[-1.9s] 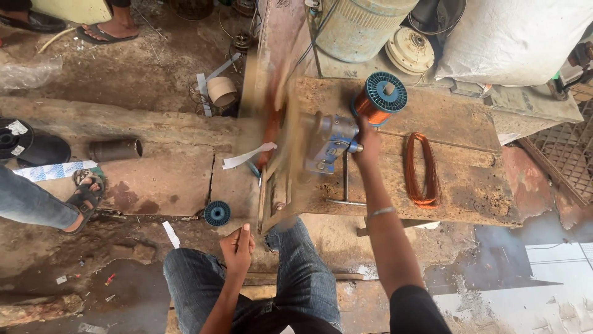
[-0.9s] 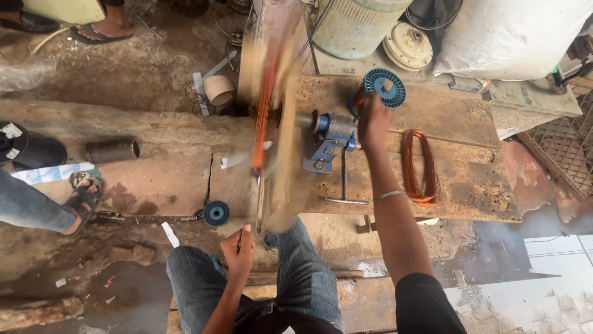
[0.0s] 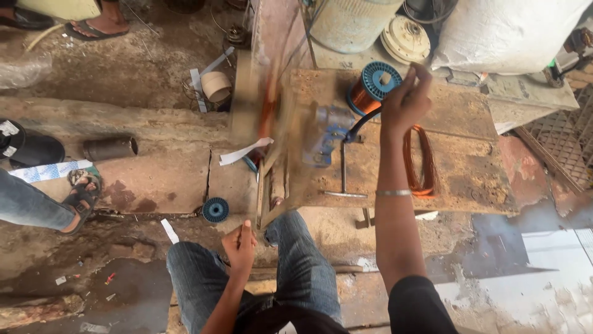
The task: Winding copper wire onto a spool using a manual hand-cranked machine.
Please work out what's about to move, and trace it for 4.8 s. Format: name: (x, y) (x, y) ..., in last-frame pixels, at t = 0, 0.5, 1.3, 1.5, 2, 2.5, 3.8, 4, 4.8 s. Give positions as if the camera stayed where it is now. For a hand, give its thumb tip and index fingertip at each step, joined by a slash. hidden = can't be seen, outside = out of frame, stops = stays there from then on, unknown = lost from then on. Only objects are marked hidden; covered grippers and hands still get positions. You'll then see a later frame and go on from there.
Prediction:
blue hand crank with black grip: (372, 114) (346, 151) (357, 102) (352, 139) (371, 144) (356, 133) (346, 152) (358, 162) (346, 148)
wooden winding frame with cylindrical pegs: (283, 121) (283, 117) (285, 109) (286, 108) (287, 108) (284, 115) (285, 110) (285, 113) (281, 113)
copper wire coil: (268, 111) (270, 108) (264, 100) (265, 97) (264, 101) (262, 108) (263, 102) (265, 108) (267, 102)
right hand: (413, 70)/(409, 64) (348, 152)/(348, 147) (366, 85)/(367, 86) (348, 135)/(350, 131) (402, 121)/(396, 134) (349, 111)/(355, 109) (348, 161)/(354, 151) (373, 155)/(374, 153) (347, 150)/(351, 147)

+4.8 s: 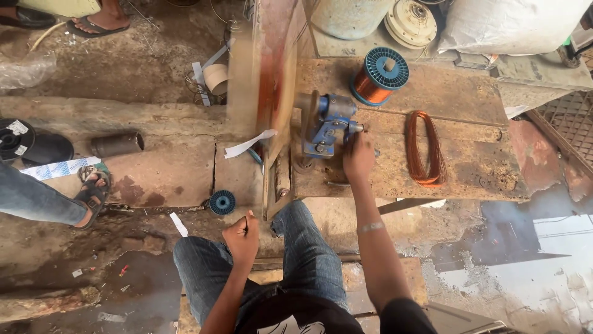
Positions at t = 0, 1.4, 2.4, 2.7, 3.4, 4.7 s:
blue hand crank with black grip: (349, 137) (368, 140) (357, 127) (352, 138) hidden (356, 150)
copper wire coil: (268, 93) (263, 91) (272, 81) (265, 98) hidden (269, 106)
left hand: (251, 213)/(249, 237) (255, 216)/(252, 239) (255, 183)/(254, 208) (256, 172)/(265, 195) (282, 118)/(281, 98) (243, 83)/(256, 84)
right hand: (350, 139)/(355, 135) (397, 119)/(394, 129) (355, 131)/(356, 118) (358, 140)/(352, 139) (259, 110)/(261, 99) (266, 77)/(277, 66)

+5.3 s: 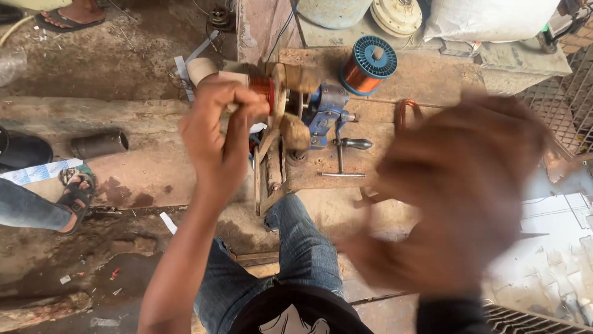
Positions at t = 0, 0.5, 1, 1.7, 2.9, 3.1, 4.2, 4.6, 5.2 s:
copper wire coil: (261, 95) (261, 95) (261, 95) (261, 95) (241, 68) (240, 78) (232, 51) (191, 80) (263, 195)
left hand: (243, 101)/(252, 101) (303, 186)/(298, 160) (255, 92)/(239, 119) (245, 124)/(251, 123) outside/(224, 43) (240, 90)/(246, 76) (237, 7)/(235, 39) (125, 8)/(157, 51) (266, 160)/(253, 179)
right hand: (357, 194)/(377, 191) (354, 213)/(334, 205) (375, 210)/(351, 255) (316, 102)/(315, 106) (224, 118)/(230, 101) (229, 101)/(222, 117) (223, 89)/(222, 107) (200, 106)/(203, 118) (284, 165)/(278, 175)

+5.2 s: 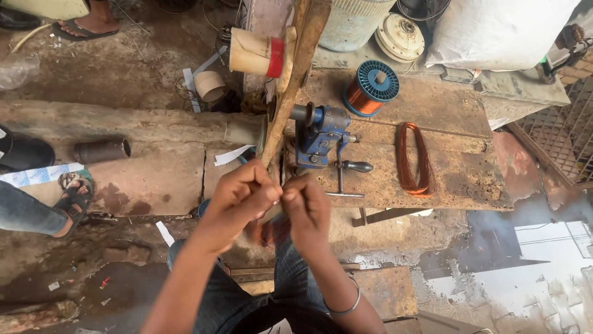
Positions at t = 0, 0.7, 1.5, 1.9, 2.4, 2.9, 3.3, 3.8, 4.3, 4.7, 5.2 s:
blue hand crank with black grip: (347, 165) (347, 165) (347, 165) (347, 165) (347, 165) (347, 165) (347, 165) (347, 165) (347, 165) (346, 153) (350, 156)
wooden winding frame with cylindrical pegs: (285, 102) (285, 102) (285, 102) (285, 102) (285, 102) (285, 102) (285, 102) (285, 102) (285, 102) (284, 105) (282, 116)
copper wire coil: (267, 223) (222, 203) (274, 224) (263, 222) (269, 220) (275, 222) (274, 224) (282, 200) (422, 163) stops
left hand: (270, 182)/(256, 200) (266, 195)/(271, 185) (265, 191)/(277, 178) (268, 199)/(277, 194) (252, 194)/(267, 191) (260, 207)/(267, 208) (258, 204)/(270, 206) (215, 152)/(222, 155) (221, 113)/(214, 97) (238, 111)/(248, 110) (248, 214)/(254, 230)
right hand: (288, 187)/(281, 197) (291, 179)/(283, 171) (289, 172)/(288, 182) (281, 189)/(273, 185) (287, 190)/(282, 206) (286, 198)/(291, 220) (286, 195)/(291, 221) (347, 228)/(345, 238) (436, 195)/(447, 199) (342, 153)/(341, 160) (351, 161)/(350, 171)

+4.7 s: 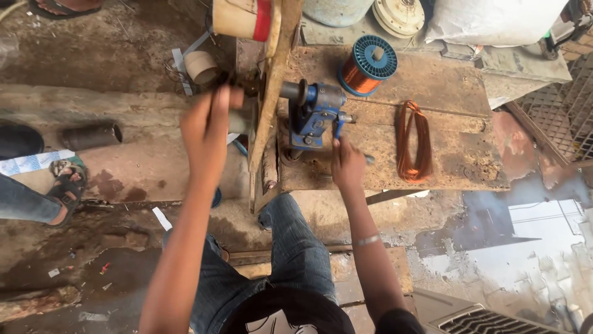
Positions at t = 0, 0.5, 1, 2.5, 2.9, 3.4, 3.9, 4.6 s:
blue hand crank with black grip: (339, 139) (343, 144) (362, 128) (362, 142) (351, 86) (334, 149) (362, 106) (334, 145)
wooden winding frame with cylindrical pegs: (272, 89) (270, 100) (273, 96) (267, 103) (271, 97) (268, 107) (267, 101) (265, 107)
copper wire coil: hidden hidden hidden (248, 88) (249, 92) (254, 103) (260, 90) (252, 99)
left hand: (226, 97)/(237, 95) (240, 203)/(248, 219) (240, 203)/(248, 220) (238, 207)/(243, 227) stops
right hand: (336, 140)/(335, 147) (345, 147)/(344, 157) (384, 89)/(382, 110) (390, 135)/(386, 128) (361, 77)/(360, 65) (344, 167)/(341, 157) (387, 93)/(391, 83) (338, 157)/(339, 149)

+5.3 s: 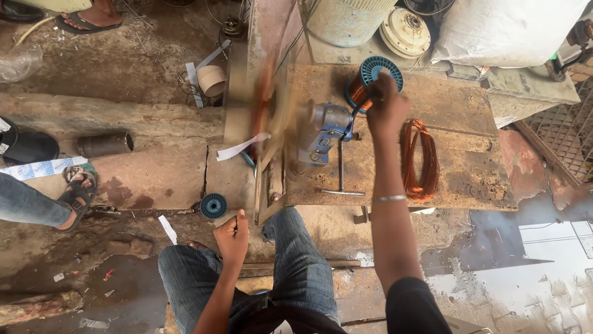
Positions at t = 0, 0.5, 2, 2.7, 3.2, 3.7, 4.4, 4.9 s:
blue hand crank with black grip: (360, 103) (343, 157) (367, 164) (353, 137) (369, 156) (356, 114) (372, 144) (355, 127)
left hand: (243, 213)/(244, 236) (245, 213)/(247, 234) (247, 215)/(255, 225) (244, 216)/(252, 229) (246, 215)/(254, 228) (246, 216)/(254, 228) stops
right hand: (377, 91)/(379, 74) (348, 172)/(348, 155) (381, 164)/(382, 163) (351, 137)/(347, 124) (388, 157)/(386, 156) (359, 106)/(356, 94) (392, 142)/(395, 139) (353, 116)/(354, 104)

